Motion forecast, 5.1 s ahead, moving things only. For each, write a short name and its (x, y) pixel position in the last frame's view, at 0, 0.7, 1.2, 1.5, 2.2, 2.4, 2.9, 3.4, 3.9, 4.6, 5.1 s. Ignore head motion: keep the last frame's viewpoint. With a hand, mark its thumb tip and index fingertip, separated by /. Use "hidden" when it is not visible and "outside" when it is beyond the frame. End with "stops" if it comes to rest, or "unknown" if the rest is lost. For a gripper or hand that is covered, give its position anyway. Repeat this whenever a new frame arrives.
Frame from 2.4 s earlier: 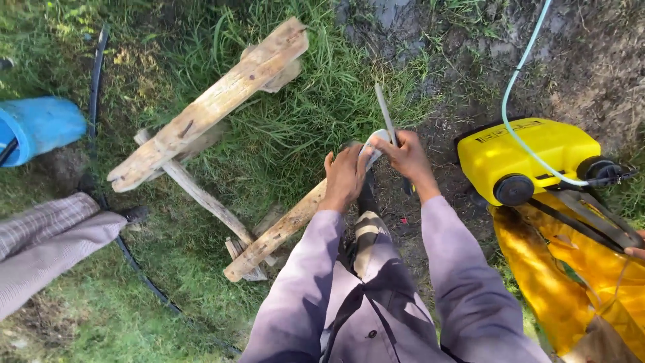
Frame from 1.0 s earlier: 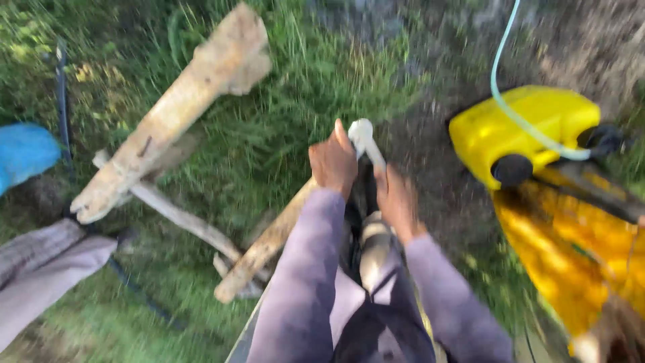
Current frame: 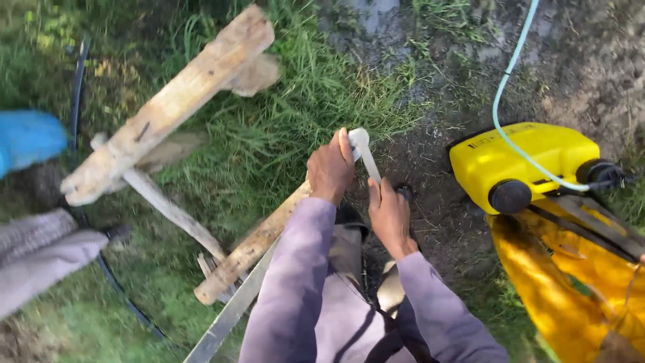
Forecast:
flat metal file with black and yellow handle: (378, 182) (378, 183) (420, 146) outside (380, 187) (373, 175) (371, 158) (370, 184) (373, 173) (374, 187) (373, 166)
long metal grass slasher with curved tip and wooden handle: (260, 274) (257, 272) (268, 263) (282, 256) (264, 268) (260, 284) (263, 277) (267, 268) (268, 275) (268, 270) (268, 277)
left hand: (343, 132)/(348, 152) (345, 133)/(348, 160) (350, 135)/(348, 156) (352, 138)/(350, 156) (348, 139)/(347, 165) stops
right hand: (372, 180)/(373, 196) (370, 180)/(378, 176) (406, 134)/(403, 142) outside (376, 180)/(376, 192) (371, 177)/(371, 185) (367, 160)/(366, 169) (367, 186)/(368, 192) (367, 173)/(364, 180) (370, 187)/(369, 196) (372, 167)/(365, 178)

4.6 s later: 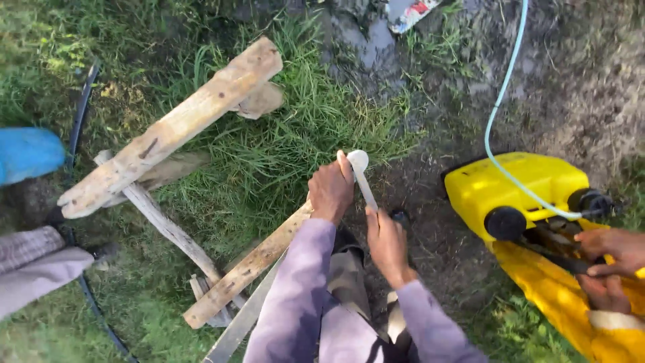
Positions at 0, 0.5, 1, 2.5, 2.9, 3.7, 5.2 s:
flat metal file with black and yellow handle: (373, 207) (373, 185) (372, 198) (373, 200) (376, 203) (375, 172) (370, 189)
long metal grass slasher with curved tip and wooden handle: (264, 287) (264, 294) (260, 294) (258, 291) (257, 284) (268, 285) (294, 248)
right hand: (370, 206)/(368, 215) (372, 186)/(364, 197) (368, 195)/(364, 207) (370, 204)/(363, 207) (368, 204)/(368, 206) (366, 172)/(363, 178) (365, 193)/(362, 192)

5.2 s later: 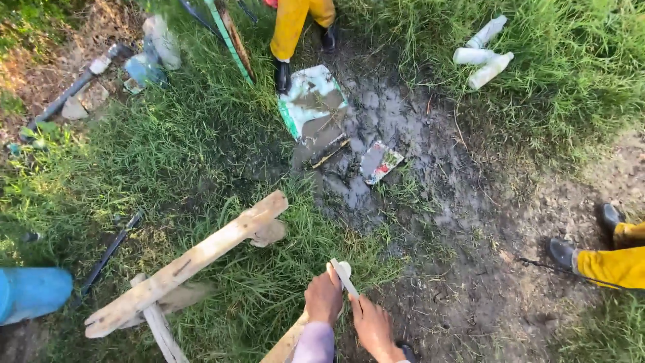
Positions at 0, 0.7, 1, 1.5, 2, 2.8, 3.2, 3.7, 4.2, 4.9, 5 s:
flat metal file with black and yellow handle: (357, 297) (360, 297) (361, 298) (360, 287) (359, 309) (356, 285) (365, 309) (357, 282) (364, 309) (360, 300) (357, 286)
long metal grass slasher with curved tip and wooden handle: (291, 354) (290, 357) (291, 358) outside outside outside outside outside outside outside outside
right hand: (353, 301)/(351, 302) (352, 298)/(355, 311) (353, 296)/(360, 314) (357, 290)/(356, 297) (355, 308)/(356, 313) (353, 287)/(354, 289) (362, 308)/(362, 310) (356, 281)/(355, 285) (363, 309)/(359, 311) (355, 296)/(356, 304) (351, 283)/(354, 286)

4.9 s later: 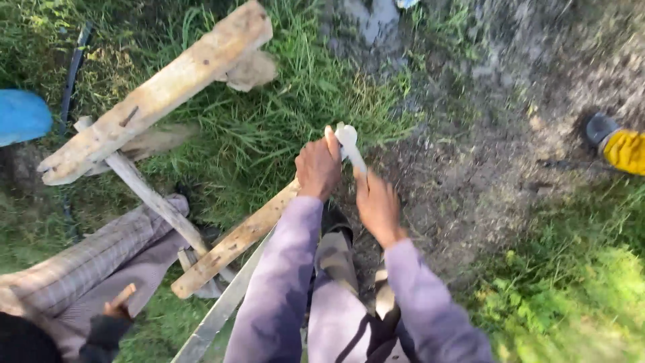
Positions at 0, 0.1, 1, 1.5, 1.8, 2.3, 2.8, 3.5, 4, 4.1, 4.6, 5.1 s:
flat metal file with black and yellow handle: (364, 175) (363, 160) (365, 161) (368, 188) (363, 178) (363, 161) (360, 186) (360, 187) (356, 162) (355, 189) (358, 161) (357, 185)
right hand: (358, 173)/(357, 178) (356, 158)/(359, 157) (362, 161)/(361, 157) (365, 189)/(360, 188) (357, 180)/(360, 183) (359, 161)/(357, 157) (356, 189)/(351, 197) (360, 187)/(355, 184) (350, 163)/(356, 158) (353, 191)/(348, 199) (352, 162)/(358, 161) (354, 188)/(356, 183)

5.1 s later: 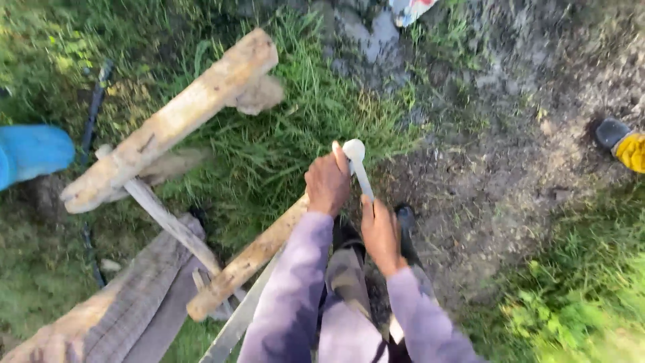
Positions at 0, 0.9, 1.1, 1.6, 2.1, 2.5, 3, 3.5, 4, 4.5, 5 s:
flat metal file with black and yellow handle: (369, 198) (373, 197) (370, 171) (378, 203) (373, 171) (378, 191) (375, 182) (376, 186) (375, 179) (369, 172) (372, 169)
long metal grass slasher with curved tip and wooden handle: (262, 281) (266, 280) (266, 284) (265, 278) (266, 284) (268, 278) (264, 284) (266, 277) (260, 292) (263, 285) (276, 269)
right hand: (366, 201)/(368, 196) (371, 198)/(361, 206) (365, 170)/(365, 170) (371, 204)/(373, 203) (367, 170)/(364, 179) (368, 190)/(367, 198) (373, 181)/(371, 200) (371, 185)/(370, 195) (371, 181)/(372, 179) (368, 171)/(367, 196) (370, 175)/(366, 177)

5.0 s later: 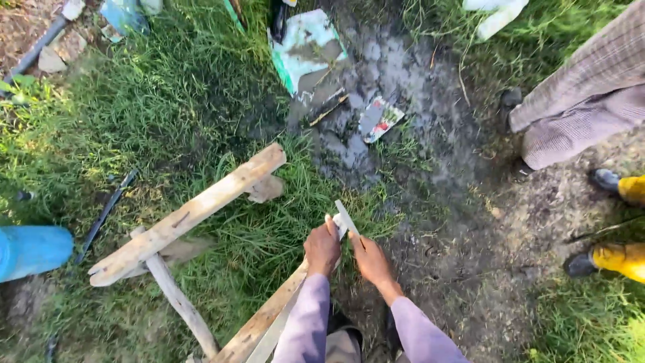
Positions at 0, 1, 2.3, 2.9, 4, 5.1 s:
flat metal file with black and yellow handle: (356, 234) (349, 224) (340, 222) (339, 221) (346, 219) (355, 241)
long metal grass slasher with curved tip and wooden handle: (279, 323) (329, 236) (241, 330) (228, 335) outside outside
left hand: (333, 221)/(337, 240) (316, 229)/(329, 252) (328, 242)/(312, 214) (285, 270)/(282, 257) outside (328, 280)/(322, 272)
right hand: (354, 237)/(352, 242) (332, 233)/(342, 241) (321, 221)/(330, 231) (322, 220)/(329, 230) (331, 220)/(335, 225) (351, 244)/(358, 256)

